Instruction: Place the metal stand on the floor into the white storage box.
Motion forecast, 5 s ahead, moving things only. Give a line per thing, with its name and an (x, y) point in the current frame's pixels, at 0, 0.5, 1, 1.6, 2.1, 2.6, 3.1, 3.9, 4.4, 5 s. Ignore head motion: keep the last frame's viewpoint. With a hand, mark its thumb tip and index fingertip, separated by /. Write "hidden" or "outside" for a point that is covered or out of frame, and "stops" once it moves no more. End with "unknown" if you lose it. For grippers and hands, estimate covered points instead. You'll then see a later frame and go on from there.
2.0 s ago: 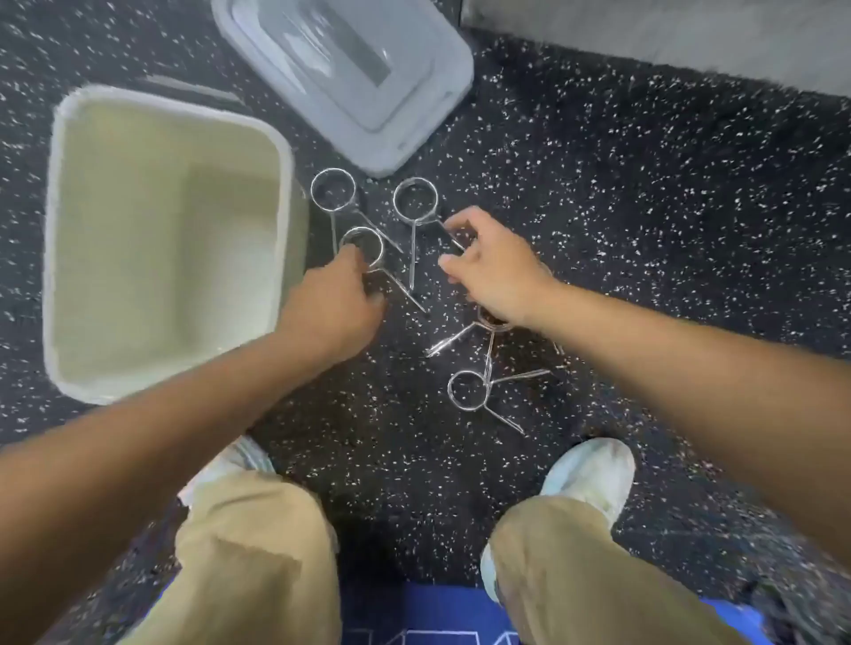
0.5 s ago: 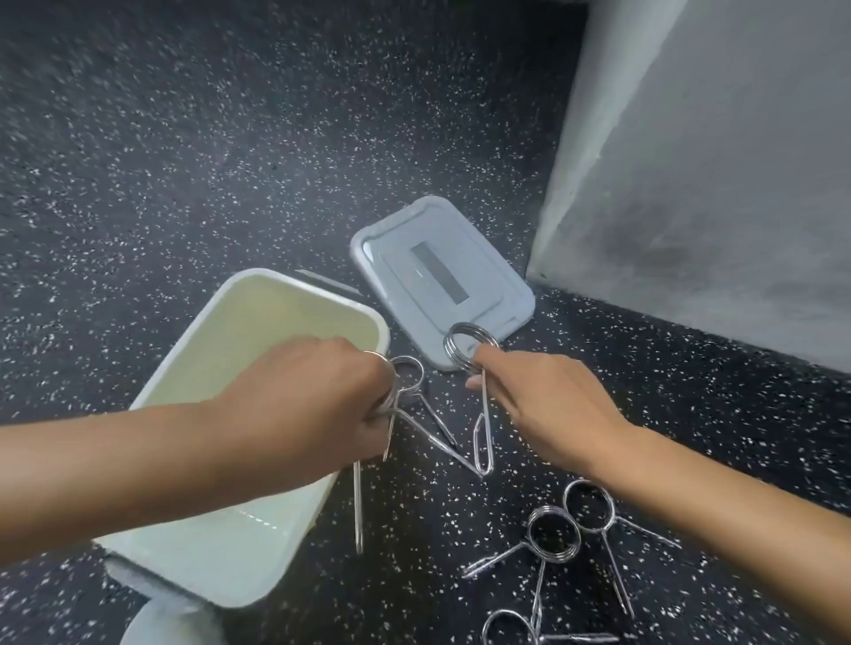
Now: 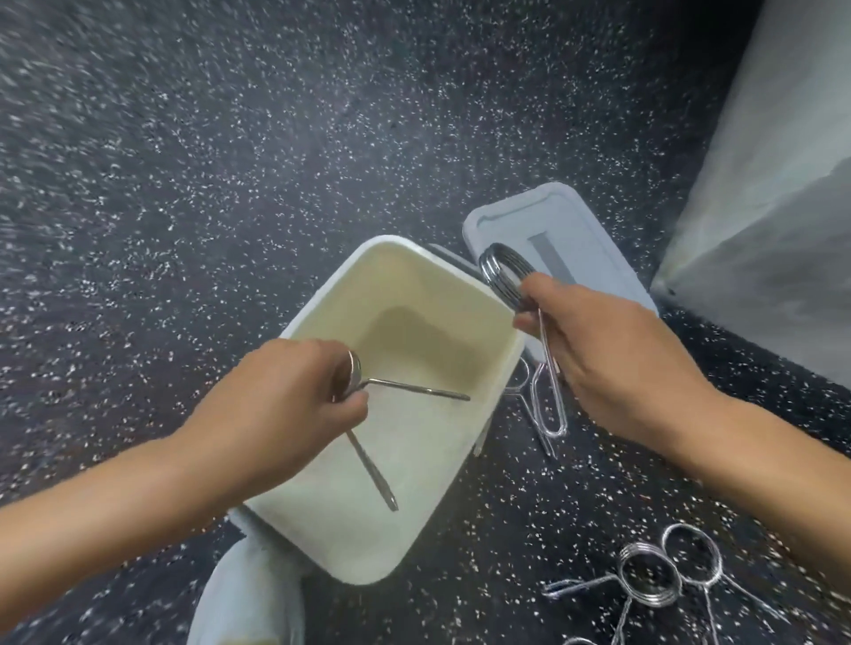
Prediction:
metal spring clip: (356, 388) (354, 426) (372, 466) stops
metal spring clip: (529, 306) (414, 326) (395, 360) (391, 356) (394, 356) stops
metal spring clip: (521, 388) (521, 388) (521, 388) (521, 388) (521, 388) (521, 388) (534, 390) (606, 472) (628, 488) (357, 401)
metal spring clip: (710, 576) (710, 576) (710, 576) (710, 576) (710, 576) (710, 576) (707, 579) (752, 535) (675, 448) (540, 348)
left hand: (367, 387)/(324, 403) (334, 414)/(334, 418) (372, 411)/(340, 418) (388, 403)/(343, 411) (518, 381)/(488, 373) (544, 407)/(545, 392) (511, 394)/(520, 384) (551, 449)/(577, 455) (559, 453)/(580, 467) (329, 378)/(338, 379)
right hand: (534, 303)/(526, 321) (424, 324)/(405, 324) (418, 353)/(405, 365) (412, 344)/(387, 338) (594, 354)/(584, 357) (696, 475)/(693, 485) (738, 577)/(704, 553) (806, 552)/(779, 549) (714, 477)/(714, 469) (561, 367)/(558, 358)

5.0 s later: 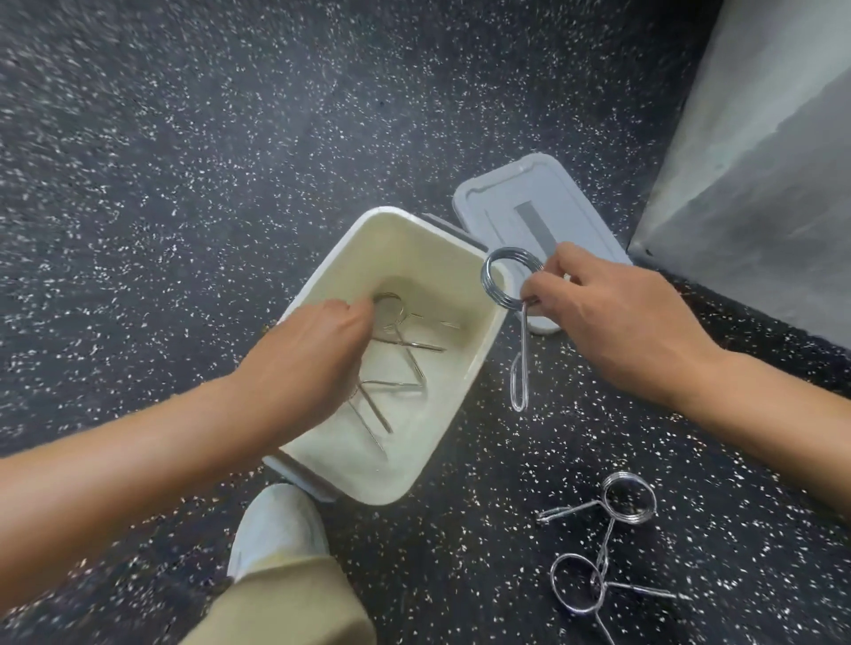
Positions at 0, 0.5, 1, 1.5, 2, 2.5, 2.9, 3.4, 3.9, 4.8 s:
metal spring clip: (367, 346) (365, 390) (358, 391) stops
metal spring clip: (524, 298) (478, 287) (446, 295) (388, 297) (389, 314) (399, 321) stops
metal spring clip: (612, 509) (612, 509) (612, 509) (612, 509) (612, 509) (612, 509) (612, 509) (612, 509) (604, 511) (631, 413)
metal spring clip: (598, 590) (598, 590) (598, 590) (598, 590) (598, 590) (598, 590) (598, 590) (598, 590) (599, 595) (601, 507)
left hand: (339, 334)/(347, 335) (335, 372)/(348, 373) (345, 371)/(345, 367) (358, 359)/(328, 354) (352, 365)/(325, 358) (377, 366)/(347, 360) (482, 394)/(448, 379) (586, 550)/(563, 526) outside/(596, 605) (616, 528)/(571, 533)
right hand: (542, 311)/(539, 305) (485, 293)/(492, 284) (457, 294)/(459, 291) (416, 281)/(401, 291) (407, 299)/(382, 303) (420, 294)/(394, 289) (499, 315)/(497, 303) (619, 432)/(622, 429) (611, 511)/(619, 509) (616, 409)/(622, 425)

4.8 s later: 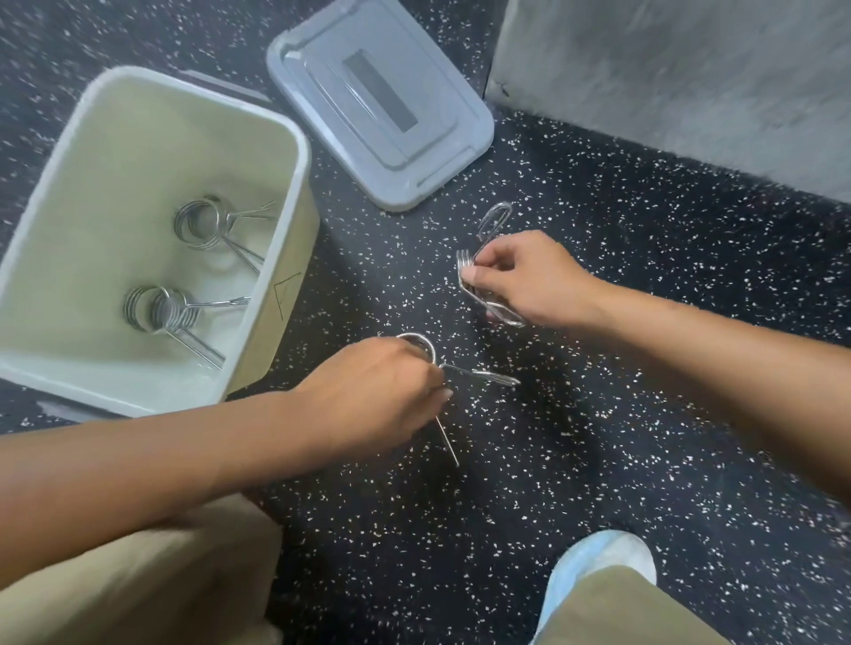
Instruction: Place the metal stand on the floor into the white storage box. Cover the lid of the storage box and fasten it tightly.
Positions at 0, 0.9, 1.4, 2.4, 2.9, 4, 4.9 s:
metal spring clip: (479, 271) (323, 125) (148, 121) (200, 201) (188, 235) (197, 227) (197, 227)
metal spring clip: (433, 370) (152, 211) (137, 288) (164, 307) stops
gray plastic box lid: (380, 94) (380, 94) (380, 94) (380, 94) (380, 94) (370, 92) (407, 78)
left hand: (453, 386)/(418, 402) (164, 208)/(132, 264) (133, 288)/(93, 316) (156, 306)/(131, 320) (153, 292)/(125, 305) (150, 231)/(130, 254) (145, 216)/(138, 238)
right hand: (458, 268)/(471, 285) (304, 158)/(307, 146) (155, 153)/(157, 156) (201, 220)/(227, 227) (217, 223)/(211, 229) (374, 102)/(398, 99) (419, 73)/(449, 48)

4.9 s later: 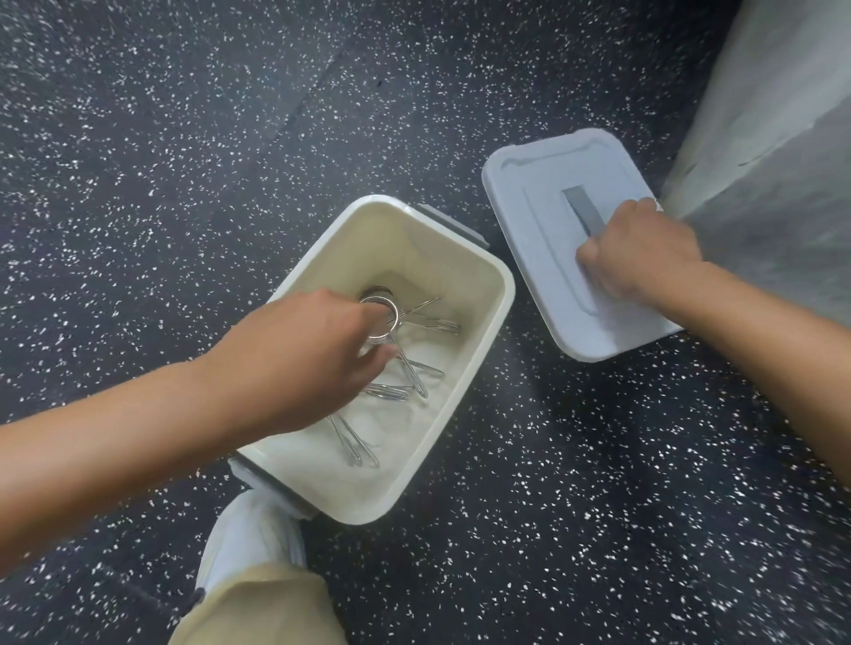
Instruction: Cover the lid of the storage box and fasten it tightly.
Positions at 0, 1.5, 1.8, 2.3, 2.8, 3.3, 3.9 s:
gray plastic box lid: (593, 239) (368, 361) (351, 358) (352, 350) (355, 349) (364, 343) (403, 342)
left hand: (403, 340)/(373, 345) (307, 370)/(305, 349) (301, 415)/(305, 384) (290, 541)/(341, 397) (238, 481)/(337, 407) (360, 462)/(356, 413) (524, 415)/(470, 416)
right hand: (605, 238)/(633, 222) (381, 319)/(400, 321) (373, 319)/(388, 319) (424, 256)/(444, 207) (444, 249)/(454, 222) (446, 249)/(455, 233) (559, 354)/(552, 359)

